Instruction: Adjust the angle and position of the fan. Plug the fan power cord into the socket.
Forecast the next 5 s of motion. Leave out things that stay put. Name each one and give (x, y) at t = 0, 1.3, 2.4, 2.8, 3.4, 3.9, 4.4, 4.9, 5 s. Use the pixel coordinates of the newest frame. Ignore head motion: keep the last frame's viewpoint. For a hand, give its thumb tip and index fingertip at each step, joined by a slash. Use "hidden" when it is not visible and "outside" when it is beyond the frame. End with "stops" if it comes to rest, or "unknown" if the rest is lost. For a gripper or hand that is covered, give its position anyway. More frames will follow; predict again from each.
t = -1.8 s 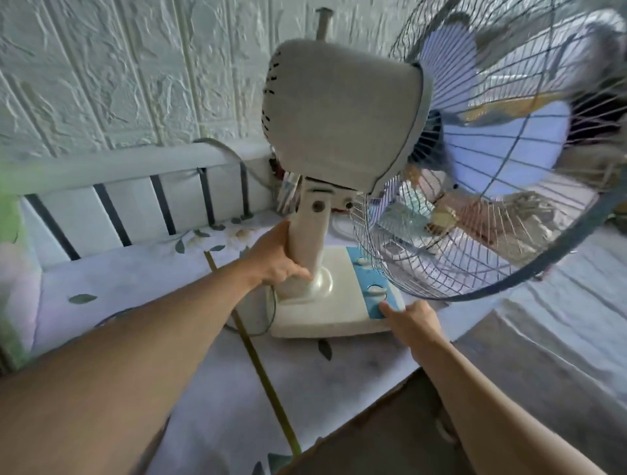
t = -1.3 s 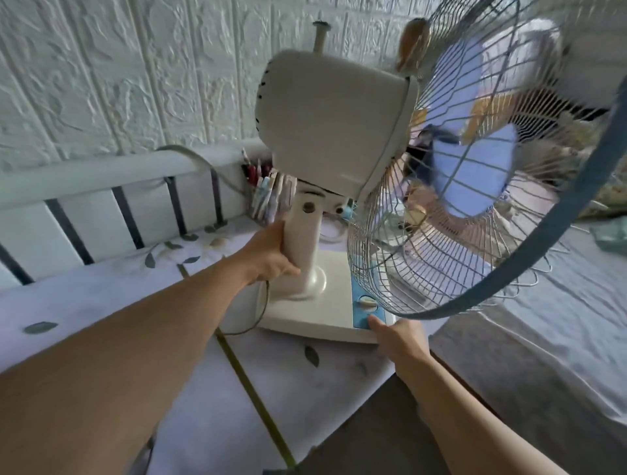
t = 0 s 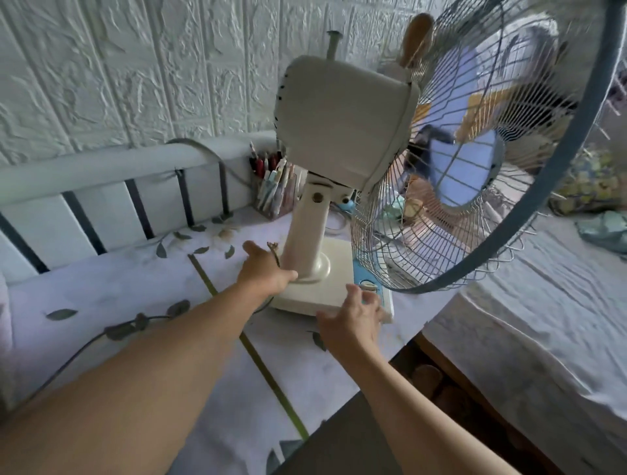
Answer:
gray fan power cord with plug: (86, 346) hidden hidden hidden hidden hidden hidden outside outside
left hand: (295, 274)/(247, 242) outside unknown
right hand: (328, 311)/(347, 285) (224, 179)/(223, 207) unknown

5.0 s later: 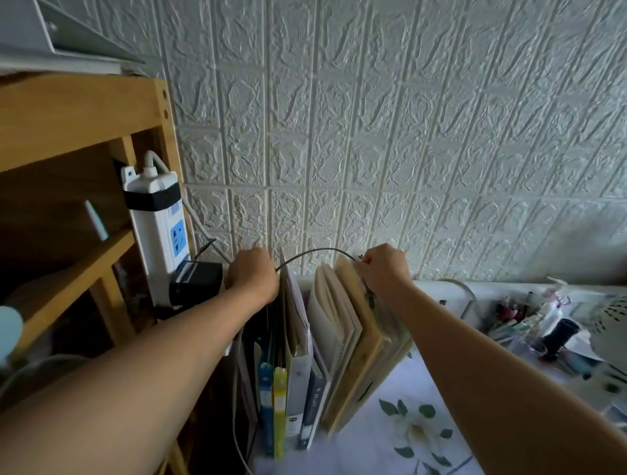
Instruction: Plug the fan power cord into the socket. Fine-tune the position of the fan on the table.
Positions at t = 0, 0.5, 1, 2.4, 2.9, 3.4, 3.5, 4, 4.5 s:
gray fan power cord with plug: (234, 402) (243, 406) (247, 409) outside stops
left hand: (256, 273)/(260, 272) (264, 266)/(273, 260) (275, 264)/(288, 259) (544, 468)/(506, 397) outside outside outside outside outside
right hand: (360, 263)/(363, 275) (380, 260)/(372, 265) (383, 258)/(375, 259) outside/(610, 428) outside outside outside outside outside

